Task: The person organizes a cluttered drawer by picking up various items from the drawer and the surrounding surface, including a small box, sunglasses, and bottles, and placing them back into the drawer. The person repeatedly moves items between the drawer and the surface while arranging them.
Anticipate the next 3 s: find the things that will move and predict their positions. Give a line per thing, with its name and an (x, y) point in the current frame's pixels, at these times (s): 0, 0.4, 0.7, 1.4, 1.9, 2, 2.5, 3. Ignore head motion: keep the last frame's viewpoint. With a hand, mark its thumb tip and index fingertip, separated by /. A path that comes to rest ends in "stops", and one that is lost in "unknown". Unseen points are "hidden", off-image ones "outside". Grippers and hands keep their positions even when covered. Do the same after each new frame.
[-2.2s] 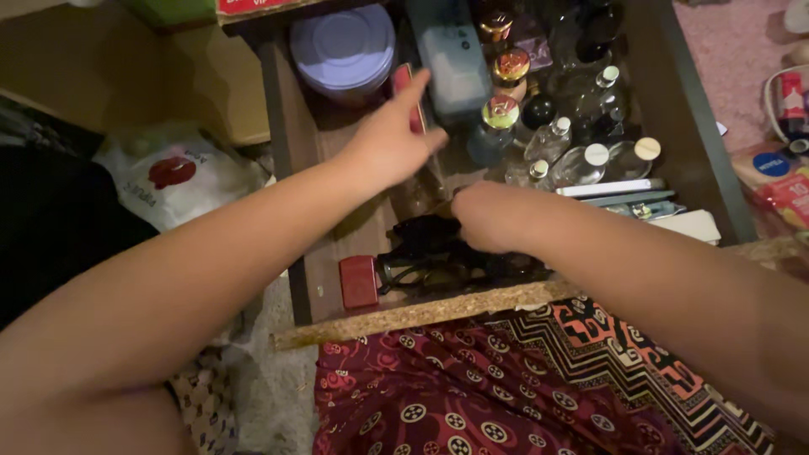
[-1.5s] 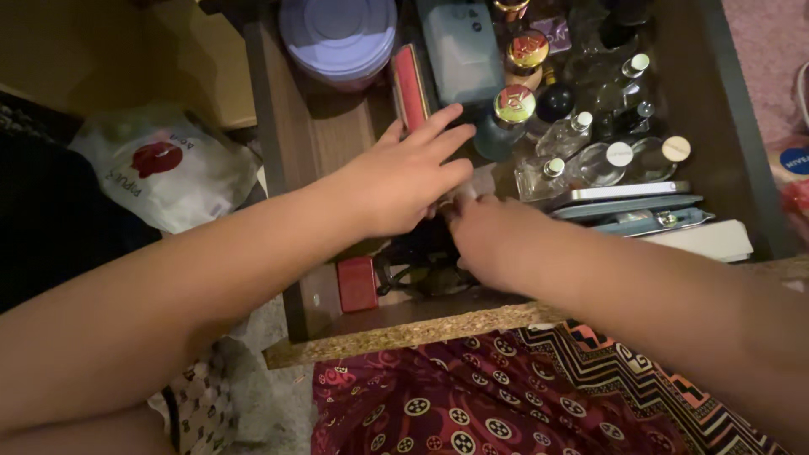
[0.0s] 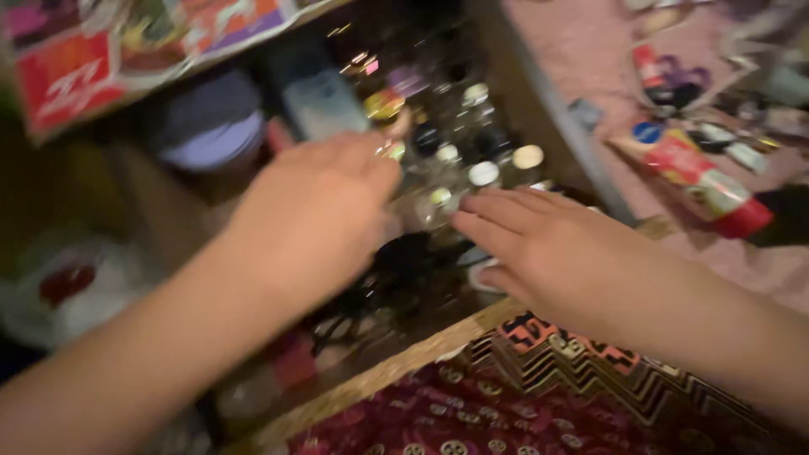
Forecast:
black lighter with white lettering: (584, 114) (584, 114) (584, 114) (584, 114) hidden hidden hidden (284, 333)
small red tube with black and orange end: (648, 68) (648, 68) (648, 68) (679, 25) (498, 92) (414, 143) (304, 174) (329, 193)
left hand: (373, 220)/(377, 184) (644, 197)/(636, 185) (655, 204)/(648, 193) (671, 133)/(716, 50) (498, 121)/(477, 93) (409, 167)/(389, 138) (280, 200)/(271, 189) (281, 214)/(278, 199)
right hand: (492, 281)/(466, 221) outside (769, 141)/(788, 105) (697, 79)/(713, 39) (584, 139)/(572, 104) (586, 137)/(564, 109) (474, 201)/(457, 159) (320, 327)/(292, 308)

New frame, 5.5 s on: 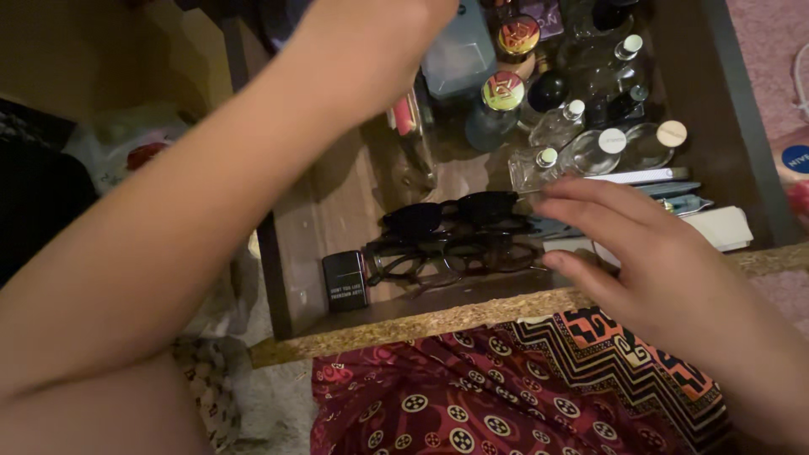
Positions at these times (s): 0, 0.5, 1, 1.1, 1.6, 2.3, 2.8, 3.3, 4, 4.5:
small red tube with black and orange end: hidden (401, 9) hidden hidden hidden hidden (546, 144) stops
right hand: (553, 267)/(544, 211) (553, 265)/(547, 211) (551, 267)/(546, 209) (552, 266)/(547, 209) (553, 263)/(552, 209) (689, 209)/(697, 151) (716, 201)/(731, 138) (747, 202)/(772, 132) outside outside

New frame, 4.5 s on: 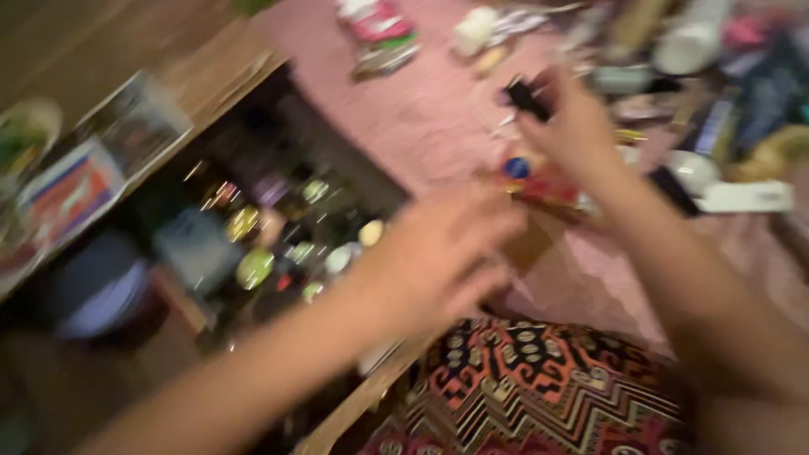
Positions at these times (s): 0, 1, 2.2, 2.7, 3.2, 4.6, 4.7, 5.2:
spool of black thread: (528, 101) (288, 214) (336, 283) (305, 272) (230, 205) (270, 281) hidden hidden
left hand: (498, 280)/(519, 216) (263, 240)/(271, 225) (316, 316)/(332, 295) (294, 306)/(294, 269) (217, 239)/(228, 199) (260, 314)/(244, 286) (271, 311)/(255, 293) (276, 319)/(276, 319)
right hand: (509, 123)/(534, 83) (380, 293)/(389, 308) (384, 363)/(395, 353) unknown

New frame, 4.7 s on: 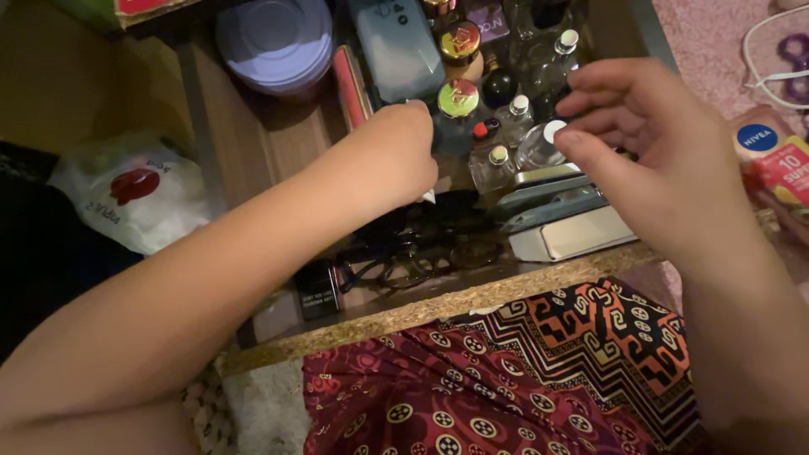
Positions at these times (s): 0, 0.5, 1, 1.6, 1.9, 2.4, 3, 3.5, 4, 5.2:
spool of black thread: hidden hidden hidden (421, 160) (424, 158) (429, 154) (435, 150) stops
gray-green cylindrical bottle: outside outside outside outside outside outside outside outside outside (402, 34)
left hand: (424, 164)/(415, 136) (413, 174)/(409, 174) (427, 176)/(419, 154) (400, 158)/(404, 160) (413, 173)/(412, 168) (663, 221)/(668, 186) (757, 272)/(773, 246) (798, 241)/outside (808, 113)/(807, 41) (388, 8)/outside
right hand: (566, 141)/(579, 81) (549, 155)/(560, 93) (541, 166)/(553, 104) (536, 170)/(545, 109) (539, 172)/(549, 114) outside outside outside outside (600, 207)/(621, 186)

